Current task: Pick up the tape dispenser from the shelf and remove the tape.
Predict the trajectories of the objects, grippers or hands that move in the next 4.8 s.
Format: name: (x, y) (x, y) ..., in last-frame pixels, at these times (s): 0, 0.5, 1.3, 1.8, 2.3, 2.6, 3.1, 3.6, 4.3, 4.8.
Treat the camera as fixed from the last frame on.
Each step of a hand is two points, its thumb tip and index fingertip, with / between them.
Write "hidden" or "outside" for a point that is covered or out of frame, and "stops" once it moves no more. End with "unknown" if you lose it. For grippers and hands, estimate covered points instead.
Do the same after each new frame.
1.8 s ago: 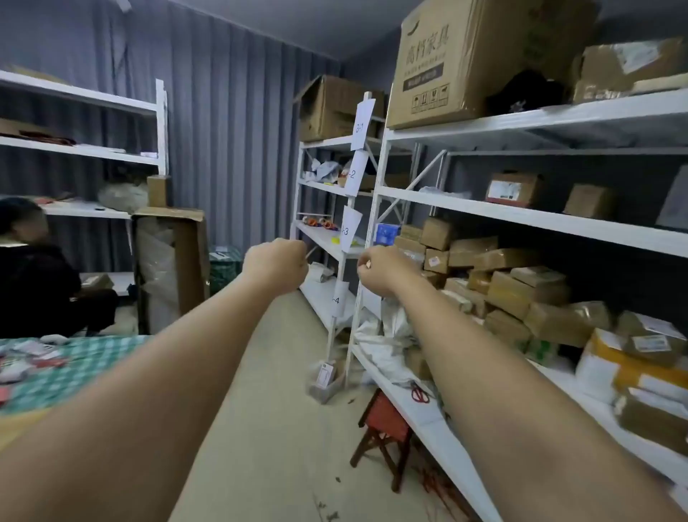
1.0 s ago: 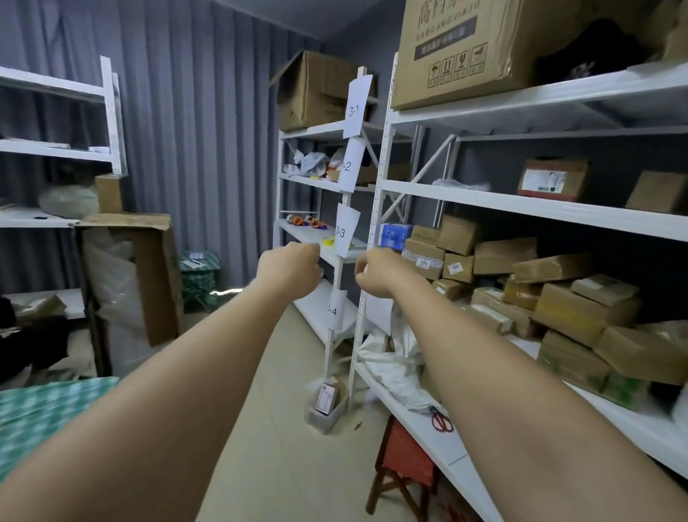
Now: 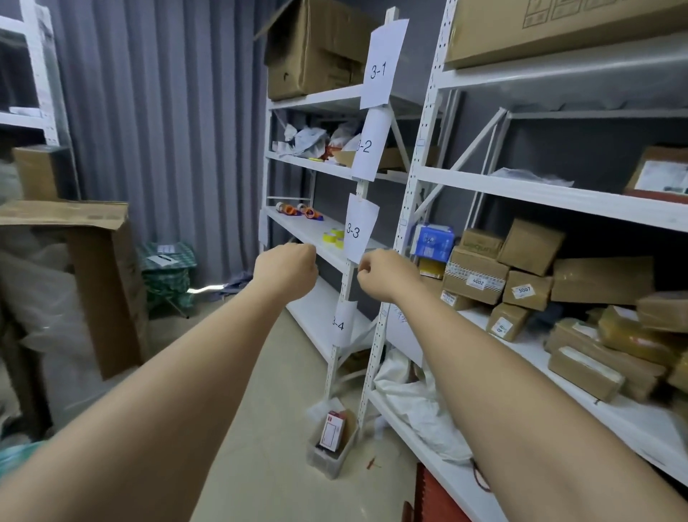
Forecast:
left hand: (304, 255)/(304, 259) (282, 224)/(285, 228) (274, 205)/(276, 207) (260, 198)/(262, 201) (254, 191)/(256, 190) (254, 189)/(258, 188) (256, 188)/(258, 189) (261, 188)/(264, 187) (273, 197)/(274, 197) (281, 205)/(283, 204)
right hand: (367, 270)/(360, 274) (320, 234)/(314, 238) (301, 213)/(298, 216) (282, 204)/(282, 207) (274, 199)/(274, 202) (274, 196)/(274, 199) (270, 193)/(270, 194) (273, 192)/(273, 190) (278, 196)/(279, 196) (284, 199)/(284, 197)

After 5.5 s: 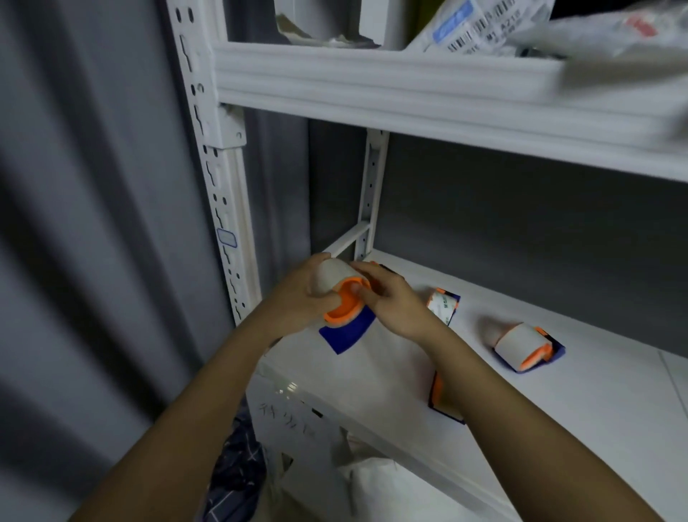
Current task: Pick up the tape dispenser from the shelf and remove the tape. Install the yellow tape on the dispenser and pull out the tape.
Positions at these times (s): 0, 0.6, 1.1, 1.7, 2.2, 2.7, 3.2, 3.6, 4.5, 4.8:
orange and blue tape dispenser: (346, 313) (418, 304) (575, 427) (617, 498) (592, 494) (583, 468) (558, 495) (393, 396) (314, 348) (410, 358)
whitish tape roll: (339, 281) (395, 286) (535, 378) (564, 431) (546, 430) (562, 413) (544, 421) (488, 368) (359, 328) (364, 332)
left hand: (345, 297)/(347, 263) (393, 275)/(379, 244) (549, 357)/(544, 318) (606, 419)/(568, 386) (575, 421)/(548, 389) (622, 407)/(604, 408) (547, 405)/(560, 418) (370, 351)/(372, 350) (294, 306)/(306, 310) (410, 317)/(415, 335)
right hand: (353, 284)/(345, 264) (423, 286)/(408, 265) (613, 414)/(572, 364) (641, 481)/(620, 421) (599, 472)/(597, 419) (612, 421)/(584, 378) (597, 476)/(573, 389) (489, 387)/(519, 339) (355, 350)/(355, 317) (448, 365)/(432, 351)

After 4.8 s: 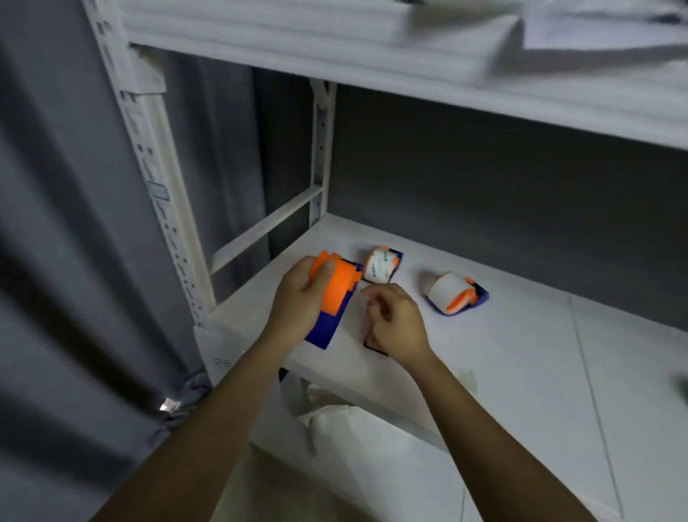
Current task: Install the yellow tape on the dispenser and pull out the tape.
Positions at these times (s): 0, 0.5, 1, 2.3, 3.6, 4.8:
orange and blue tape dispenser: (334, 294) (509, 337) (648, 401) outside (632, 439) (639, 457)
yellow tape roll: outside outside outside outside (624, 419) (645, 441)
left hand: (332, 257)/(337, 272) (514, 297)/(498, 303) (654, 355)/(646, 364) outside (622, 393)/(635, 396) (645, 413)/(623, 405)
right hand: (375, 303)/(362, 292) (539, 349)/(526, 342) (679, 402)/(655, 394) outside (648, 392)/(603, 376) (680, 419)/(653, 390)

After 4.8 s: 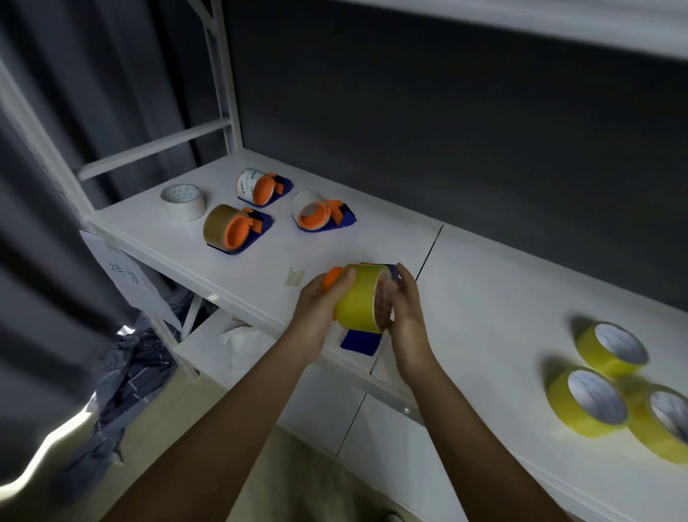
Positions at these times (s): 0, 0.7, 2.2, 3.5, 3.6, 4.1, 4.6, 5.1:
orange and blue tape dispenser: (355, 309) (368, 246) (363, 254) (356, 239) (356, 236) (357, 235) (359, 236) (362, 239)
yellow tape roll: (363, 298) (355, 268) (349, 296) (338, 277) (337, 276) (333, 278) (335, 282) (338, 285)
left hand: (352, 269)/(354, 270) (330, 258)/(342, 254) (338, 273)/(349, 276) (330, 286)/(343, 262) (330, 283)/(341, 262) (334, 266)/(342, 256) (320, 257)/(335, 254) (322, 268)/(335, 258)
right hand: (392, 280)/(392, 263) (385, 262)/(367, 258) (352, 282)/(362, 249) (328, 301)/(355, 246) (325, 305)/(356, 246) (316, 318)/(349, 248) (319, 320)/(349, 247) (322, 325)/(352, 249)

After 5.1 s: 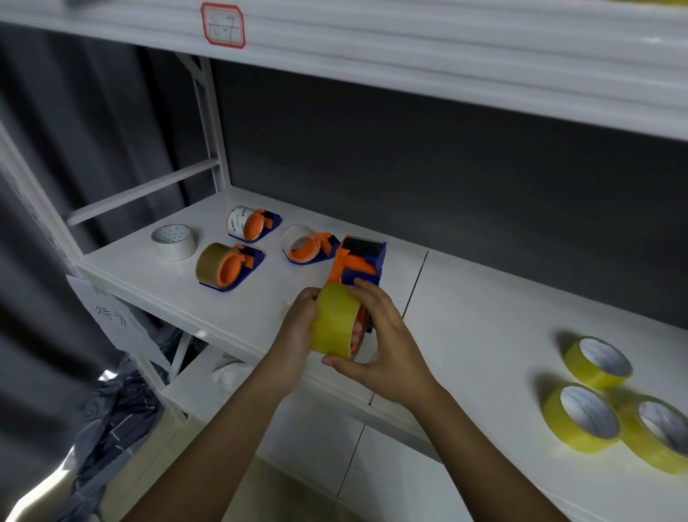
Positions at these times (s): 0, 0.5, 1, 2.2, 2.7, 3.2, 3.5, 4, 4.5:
orange and blue tape dispenser: (355, 273) (345, 281) (332, 291) (345, 318) (342, 318) (346, 312) (348, 310) (366, 353) (366, 315)
yellow tape roll: (337, 321) (343, 322) (352, 326) (351, 353) (349, 354) (351, 346) (350, 346) (352, 355) (349, 357)
left hand: (318, 302)/(330, 292) (349, 338)/(343, 302) (352, 339)/(337, 293) (355, 339)/(358, 326) (356, 337)/(357, 326) (354, 337)/(360, 325) (353, 337)/(360, 325) (354, 321)/(356, 339) (348, 319)/(358, 330)
right hand: (322, 359)/(346, 284) (349, 360)/(358, 283) (351, 329)/(353, 317) (345, 317)/(345, 323) (351, 315)/(355, 323) (357, 301)/(357, 308) (354, 305)/(356, 309) (361, 313)/(351, 319) (353, 327)/(351, 326)

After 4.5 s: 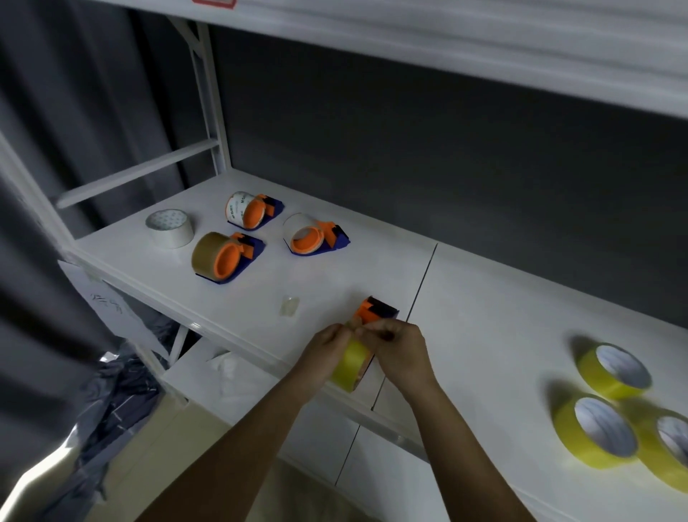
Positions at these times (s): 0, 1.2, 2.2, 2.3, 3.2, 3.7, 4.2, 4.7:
orange and blue tape dispenser: (371, 316) (360, 315) (371, 319) (367, 321) (363, 310) (364, 314) (349, 304) (344, 305)
yellow tape roll: (351, 362) (342, 356) (346, 352) (340, 351) (339, 346) (333, 348) (319, 338) (310, 337)
left hand: (352, 320)/(362, 333) (340, 336)/(348, 343) (351, 335)/(361, 335) (343, 339)/(354, 337) (350, 327)/(348, 332) (341, 323)/(343, 330) (320, 309)/(326, 319) (311, 317)/(311, 323)
right hand: (357, 330)/(355, 329) (378, 316)/(370, 317) (420, 299)/(410, 295) (419, 299)/(408, 294) (414, 279)/(408, 285) (389, 259)/(382, 258) (400, 272)/(394, 272) (394, 271)/(387, 274)

